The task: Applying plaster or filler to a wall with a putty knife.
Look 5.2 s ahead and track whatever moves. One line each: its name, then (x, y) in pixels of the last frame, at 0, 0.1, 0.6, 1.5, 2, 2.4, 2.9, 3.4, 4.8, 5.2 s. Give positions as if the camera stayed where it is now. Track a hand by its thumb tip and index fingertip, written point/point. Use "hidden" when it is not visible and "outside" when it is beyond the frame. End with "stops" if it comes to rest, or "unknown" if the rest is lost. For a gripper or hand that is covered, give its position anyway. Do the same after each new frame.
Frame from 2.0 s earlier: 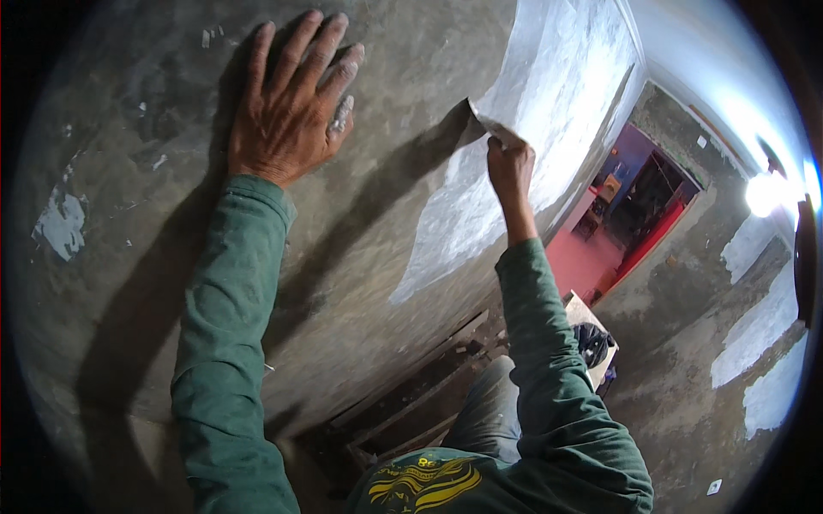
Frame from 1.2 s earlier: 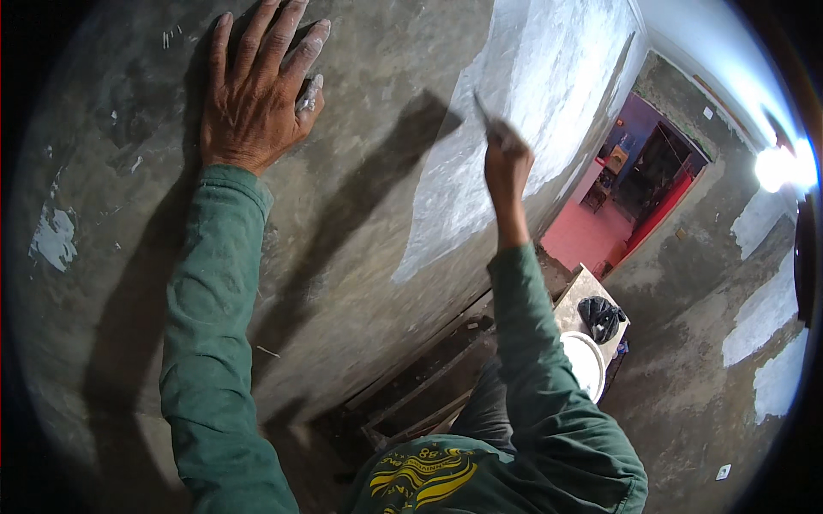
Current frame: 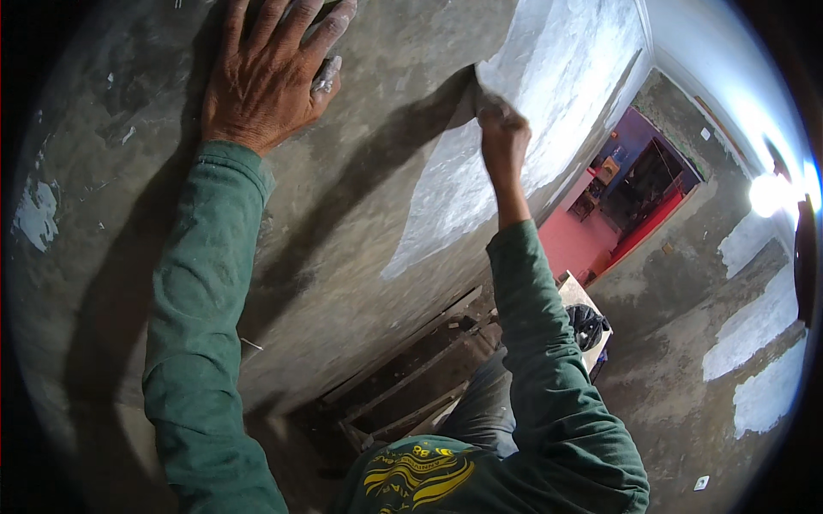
metal putty knife: (489, 96) (466, 133) (487, 107) (409, 240) (445, 179) (394, 263) (523, 84) (455, 137) outside (492, 55)
left hand: (333, 59)/(344, 4) (331, 60)/(343, 5) (317, 54)/outside unknown
right hand: (489, 109)/(486, 101) (477, 139)/(473, 128) (486, 116)/(488, 101) (399, 261)/(400, 241) (445, 201)/(443, 182) (396, 273)/(392, 257) (517, 98)/(519, 85) (475, 149)/(470, 129) (494, 13)/(497, 6) (503, 64)/(498, 45)

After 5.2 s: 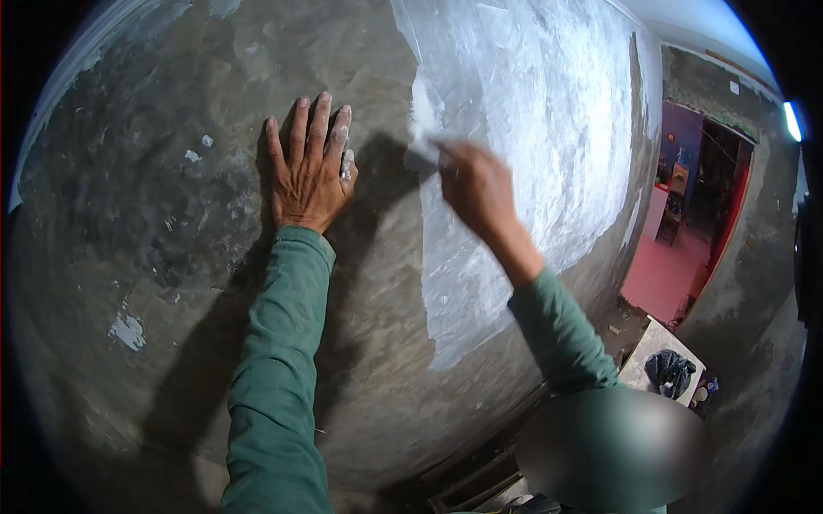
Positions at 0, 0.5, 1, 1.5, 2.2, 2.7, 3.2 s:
metal putty knife: (431, 153) (431, 128) (442, 197) outside (420, 140) (450, 288) (417, 397)
right hand: (445, 156)/(433, 139) (455, 142)/(435, 122) (456, 192)/(441, 183) outside (426, 176)/(415, 157) (459, 298)/(447, 287) (424, 405)/(416, 390)

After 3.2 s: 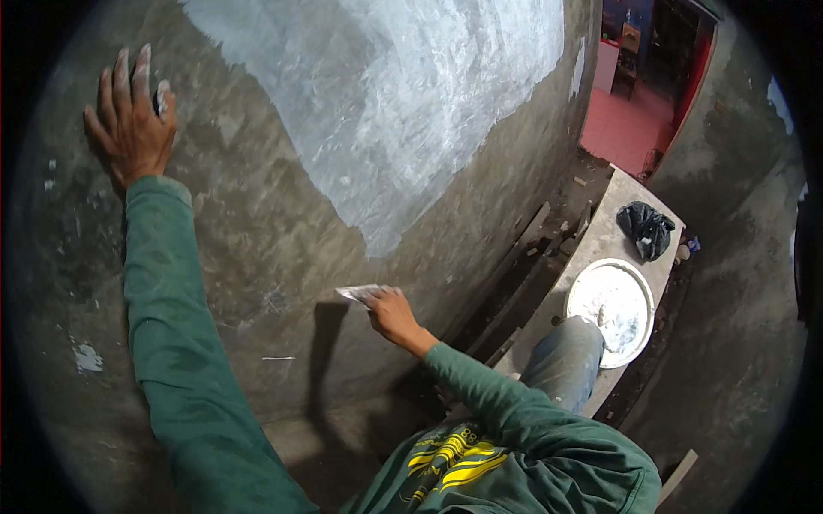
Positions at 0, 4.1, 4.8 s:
metal putty knife: (361, 294) (629, 310) hidden
right hand: (372, 301)/(358, 287) (651, 311)/(639, 297) unknown

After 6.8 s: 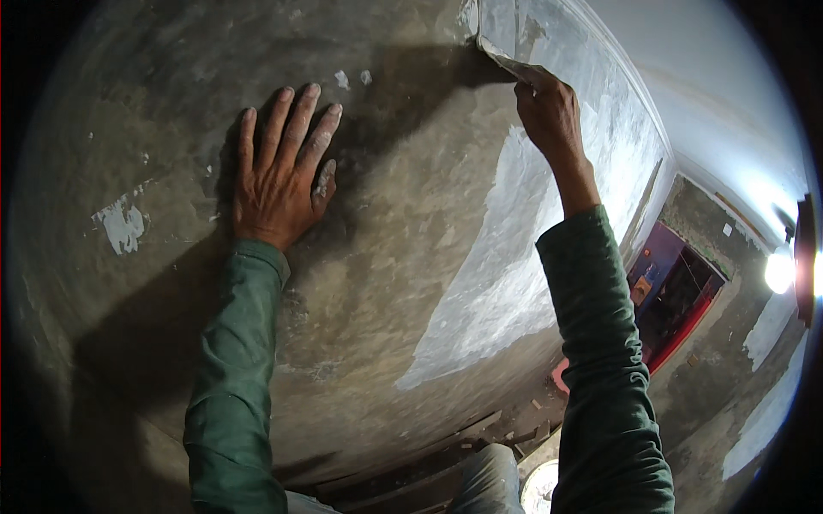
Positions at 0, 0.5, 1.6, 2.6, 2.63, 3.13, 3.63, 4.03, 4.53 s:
metal putty knife: (507, 63) (470, 188) (494, 126) (462, 285) (488, 267) (504, 153) (449, 323) (540, 182) (490, 265)
left hand: (324, 165)/(338, 106) (324, 159)/(343, 106) (327, 154)/(347, 104) (313, 152)/(324, 96) (310, 152)/(320, 96) (320, 151)/(341, 104) (311, 149)/(328, 98) (321, 152)/(342, 106) (315, 153)/(318, 95)
right hand: (520, 85)/(514, 68) (470, 219)/(465, 196) (507, 144)/(500, 126) (467, 310)/(464, 300) (488, 281)/(484, 270) (514, 175)/(505, 156) (444, 340)/(437, 324) (542, 199)/(537, 189) (495, 282)/(487, 268)

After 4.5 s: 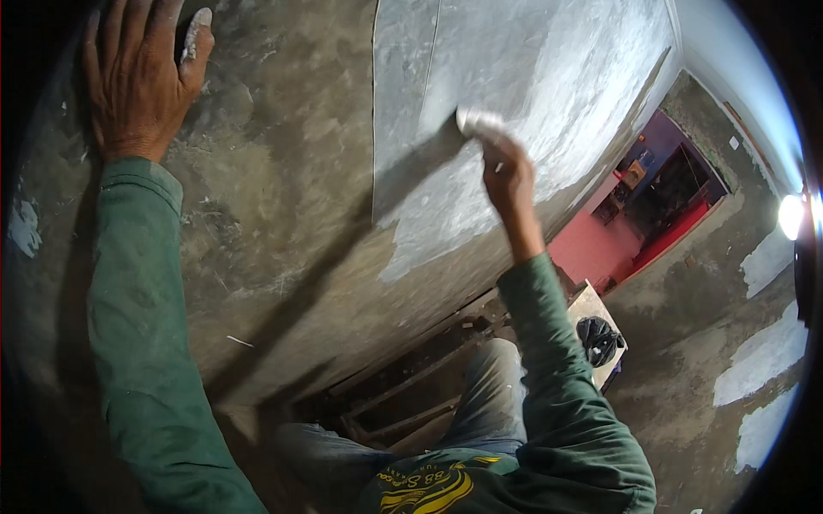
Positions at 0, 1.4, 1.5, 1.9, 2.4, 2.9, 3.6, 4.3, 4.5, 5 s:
metal putty knife: (480, 126) outside hidden outside (424, 182) (427, 258) (410, 137) hidden hidden outside
left hand: (198, 15)/outside (228, 20)/outside (225, 25)/outside (290, 41)/outside (284, 13)/outside (270, 21)/outside (304, 23)/outside (299, 51)/outside (295, 56)/outside (301, 41)/outside

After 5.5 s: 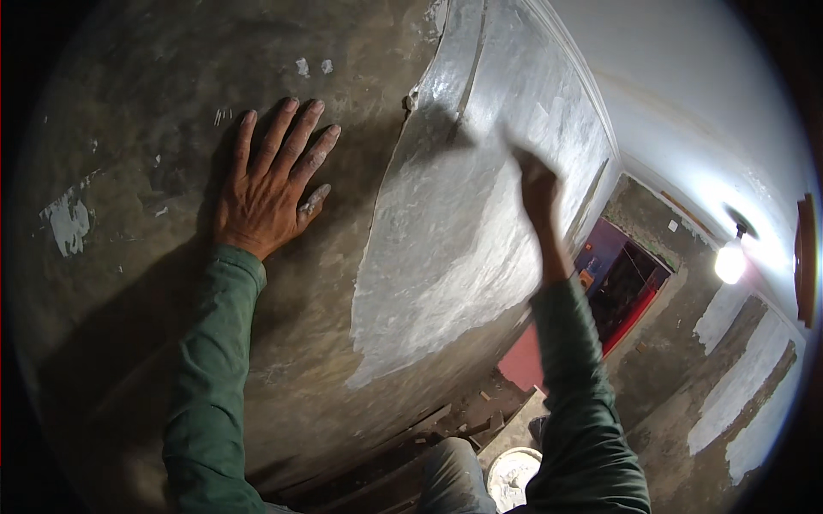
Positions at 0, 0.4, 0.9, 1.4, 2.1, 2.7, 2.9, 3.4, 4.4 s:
metal putty knife: (512, 144) (537, 39) (447, 219) (493, 141) (517, 12) (447, 170) (426, 227) (463, 193) outside
right hand: (513, 157)/(509, 146) (549, 43)/(549, 36) (465, 225)/(457, 211) (506, 124)/(503, 134) outside (457, 185)/(452, 172) (429, 243)/(423, 227) (485, 176)/(486, 190) outside

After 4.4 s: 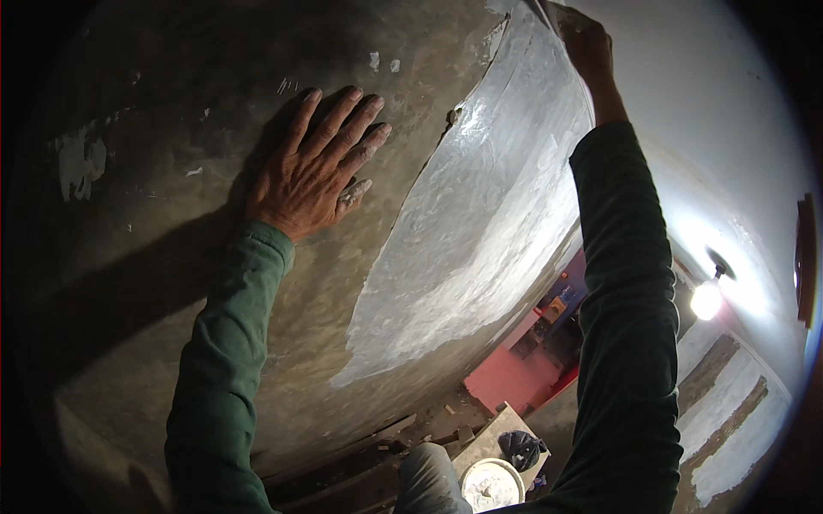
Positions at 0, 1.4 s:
metal putty knife: (553, 18) (557, 96)
right hand: (557, 18)/(557, 12) (564, 82)/(567, 84)

